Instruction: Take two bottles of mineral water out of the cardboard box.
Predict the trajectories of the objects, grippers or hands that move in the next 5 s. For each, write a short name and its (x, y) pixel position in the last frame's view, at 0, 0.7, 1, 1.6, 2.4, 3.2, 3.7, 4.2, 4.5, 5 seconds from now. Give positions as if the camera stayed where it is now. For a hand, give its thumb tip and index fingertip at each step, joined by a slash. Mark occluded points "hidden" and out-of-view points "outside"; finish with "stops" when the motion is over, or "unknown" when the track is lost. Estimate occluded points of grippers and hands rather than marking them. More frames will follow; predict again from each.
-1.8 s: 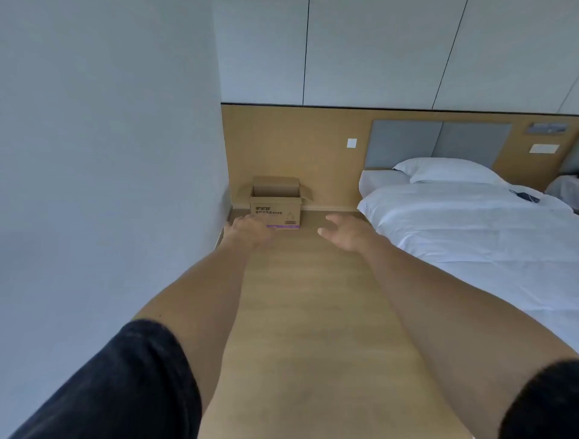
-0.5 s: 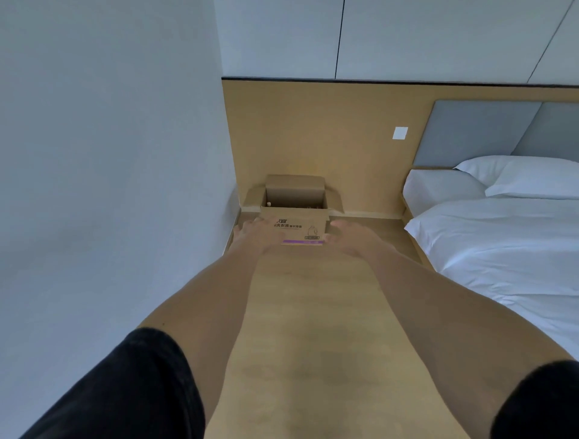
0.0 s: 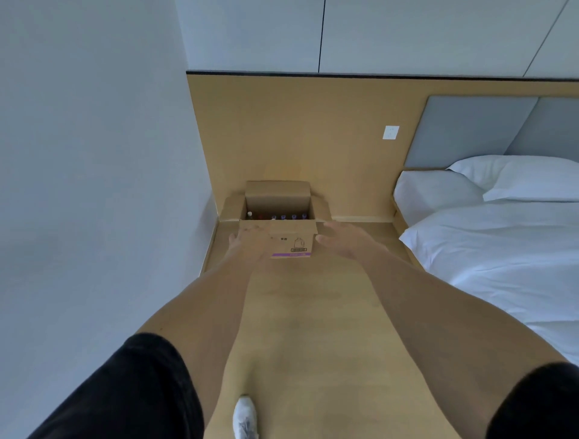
clear water bottle with green label: hidden hidden (274, 222) (274, 222) (274, 222) (274, 222) (275, 228) (275, 208) (274, 186) (272, 165)
clear water bottle with green label: hidden (285, 222) (285, 222) (285, 222) (285, 222) (285, 222) (285, 227) (285, 207) (283, 190) (283, 167)
left hand: (270, 242)/(268, 232) (260, 179)/(260, 174) (262, 170)/(261, 167) (269, 157)/(269, 156) (268, 181)/(269, 182) (274, 224)/(273, 221) (274, 229)/(274, 225) (276, 210)/(275, 208) (278, 181)/(277, 183) (274, 154)/(275, 167)
right hand: (320, 236)/(326, 229) (291, 177)/(299, 177) (286, 167)/(293, 167) (287, 156)/(291, 157) (284, 184)/(284, 186) (286, 225)/(286, 221) (285, 230)/(284, 224) (285, 210)/(285, 207) (284, 185)/(283, 188) (278, 161)/(281, 166)

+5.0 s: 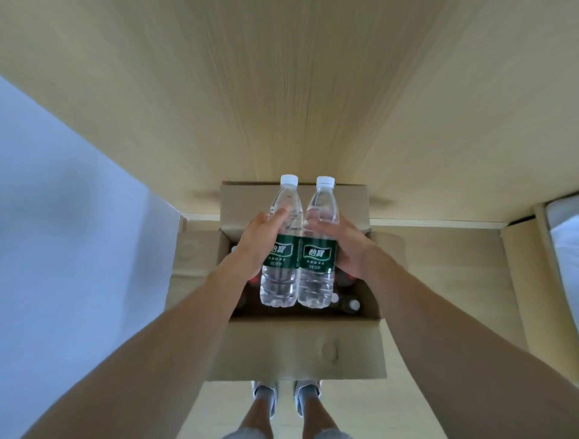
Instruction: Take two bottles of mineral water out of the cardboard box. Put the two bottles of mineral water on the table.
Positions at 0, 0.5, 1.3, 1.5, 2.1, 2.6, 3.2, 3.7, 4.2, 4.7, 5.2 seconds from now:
clear water bottle with green label: (282, 244) (319, 214) (532, 372) outside hidden hidden hidden hidden hidden hidden hidden
clear water bottle with green label: (319, 246) (374, 219) outside outside hidden hidden hidden hidden hidden hidden hidden
left hand: (291, 203)/(290, 228) (346, 177)/(338, 188) outside/(574, 339) outside unknown
right hand: (304, 225)/(309, 218) (366, 179)/(356, 186) outside outside unknown

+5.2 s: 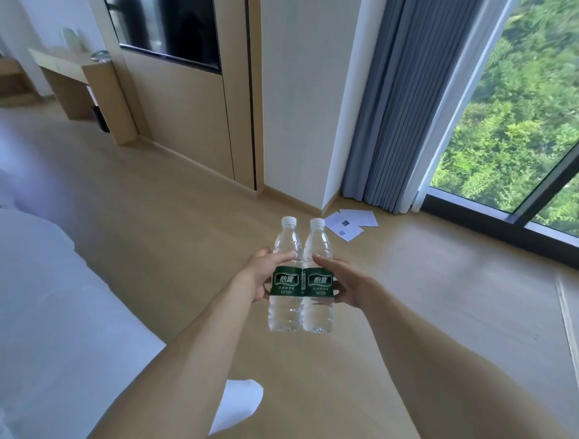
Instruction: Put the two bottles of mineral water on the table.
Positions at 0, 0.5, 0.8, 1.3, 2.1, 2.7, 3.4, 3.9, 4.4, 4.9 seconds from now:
clear water bottle with green label: (287, 277) (245, 219) (229, 187) (199, 157) (133, 115) (105, 95) (75, 88) (51, 81) (29, 71) (23, 69)
clear water bottle with green label: (318, 278) (268, 216) (249, 183) (216, 154) (149, 113) (119, 94) (88, 86) (63, 78) (41, 69) (35, 67)
left hand: (299, 254)/(287, 257) (252, 198)/(242, 203) (233, 167)/(221, 176) (200, 142)/(195, 149) (131, 103)/(129, 109) (103, 85)/(100, 90) (73, 78)/(72, 84) (49, 72)/(49, 77) (26, 62)/(25, 68) (21, 61)/(20, 66)
right hand: (308, 258)/(311, 268) (259, 202)/(265, 210) (239, 170)/(244, 179) (207, 143)/(209, 152) (138, 103)/(143, 113) (109, 85)/(114, 95) (78, 77)/(85, 86) (54, 71)/(61, 79) (32, 62)/(38, 70) (26, 60)/(31, 67)

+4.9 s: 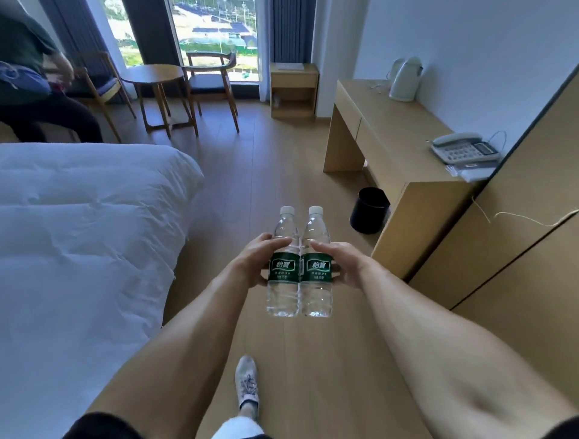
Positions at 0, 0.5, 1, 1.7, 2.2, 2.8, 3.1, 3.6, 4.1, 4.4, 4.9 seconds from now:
clear water bottle with green label: (284, 264) (285, 184) (296, 146) (319, 109) (343, 94) (382, 89) (400, 87) (421, 84) (424, 88) (422, 83) (424, 78)
clear water bottle with green label: (317, 265) (307, 184) (314, 147) (333, 110) (352, 97) (390, 92) (408, 93) (429, 90) (430, 92) (430, 91) (428, 86)
left hand: (293, 242)/(285, 242) (291, 162)/(289, 167) (303, 125)/(300, 131) (325, 93)/(324, 98) (350, 80)/(350, 84) (389, 76)/(390, 80) (405, 77)/(408, 77) (419, 78)/(428, 78) (419, 84)/(430, 80) (426, 75)/(434, 71) (434, 67)/(437, 65)
right hand: (306, 245)/(309, 253) (301, 164)/(303, 175) (310, 130)/(310, 141) (331, 94)/(331, 107) (353, 85)/(354, 93) (394, 81)/(393, 86) (410, 83)/(414, 88) (424, 86)/(436, 85) (424, 90)/(437, 87) (424, 87)/(437, 88) (429, 80)/(439, 78)

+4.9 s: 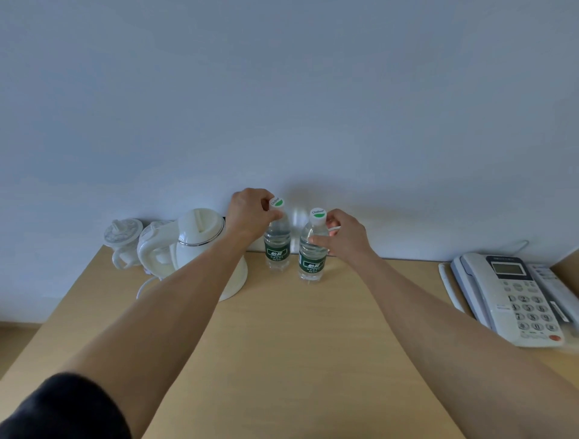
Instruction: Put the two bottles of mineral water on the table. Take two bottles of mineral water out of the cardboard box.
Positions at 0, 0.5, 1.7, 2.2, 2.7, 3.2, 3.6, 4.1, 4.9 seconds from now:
clear water bottle with green label: (314, 248) (311, 244) (299, 236) (298, 236) (298, 237) (298, 237) (298, 237) hidden hidden
left hand: (280, 212)/(275, 202) (271, 209)/(268, 199) (273, 209)/(265, 191) (273, 208)/(267, 193) (274, 199)/(259, 181) (356, 206)/(348, 177) (504, 296)/(497, 265) outside unknown
right hand: (308, 240)/(321, 224) (306, 237)/(318, 219) (294, 227)/(306, 212) (294, 226)/(306, 211) (301, 228)/(314, 210) (371, 245)/(387, 230) (551, 340)/(562, 317) outside unknown

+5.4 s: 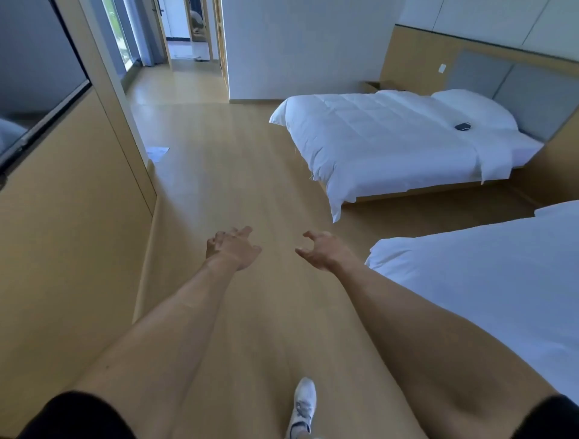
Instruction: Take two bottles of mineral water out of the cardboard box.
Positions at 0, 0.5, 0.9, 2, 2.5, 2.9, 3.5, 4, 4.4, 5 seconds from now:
left hand: (259, 246)/(250, 227) (267, 172)/(257, 163) (273, 150)/(266, 144) (257, 99)/(252, 97) (255, 80)/(251, 81) (253, 74)/(250, 76) (246, 59)/(245, 59) (247, 50)/(246, 51) (251, 48)/(250, 49) (256, 44)/(256, 44)
right hand: (297, 247)/(305, 234) (292, 177)/(298, 171) (295, 154)/(300, 151) (272, 102)/(277, 102) (264, 84)/(267, 85) (262, 77)/(266, 78) (255, 60)/(259, 60) (256, 55)/(260, 57) (260, 52)/(263, 54) (263, 47)/(267, 48)

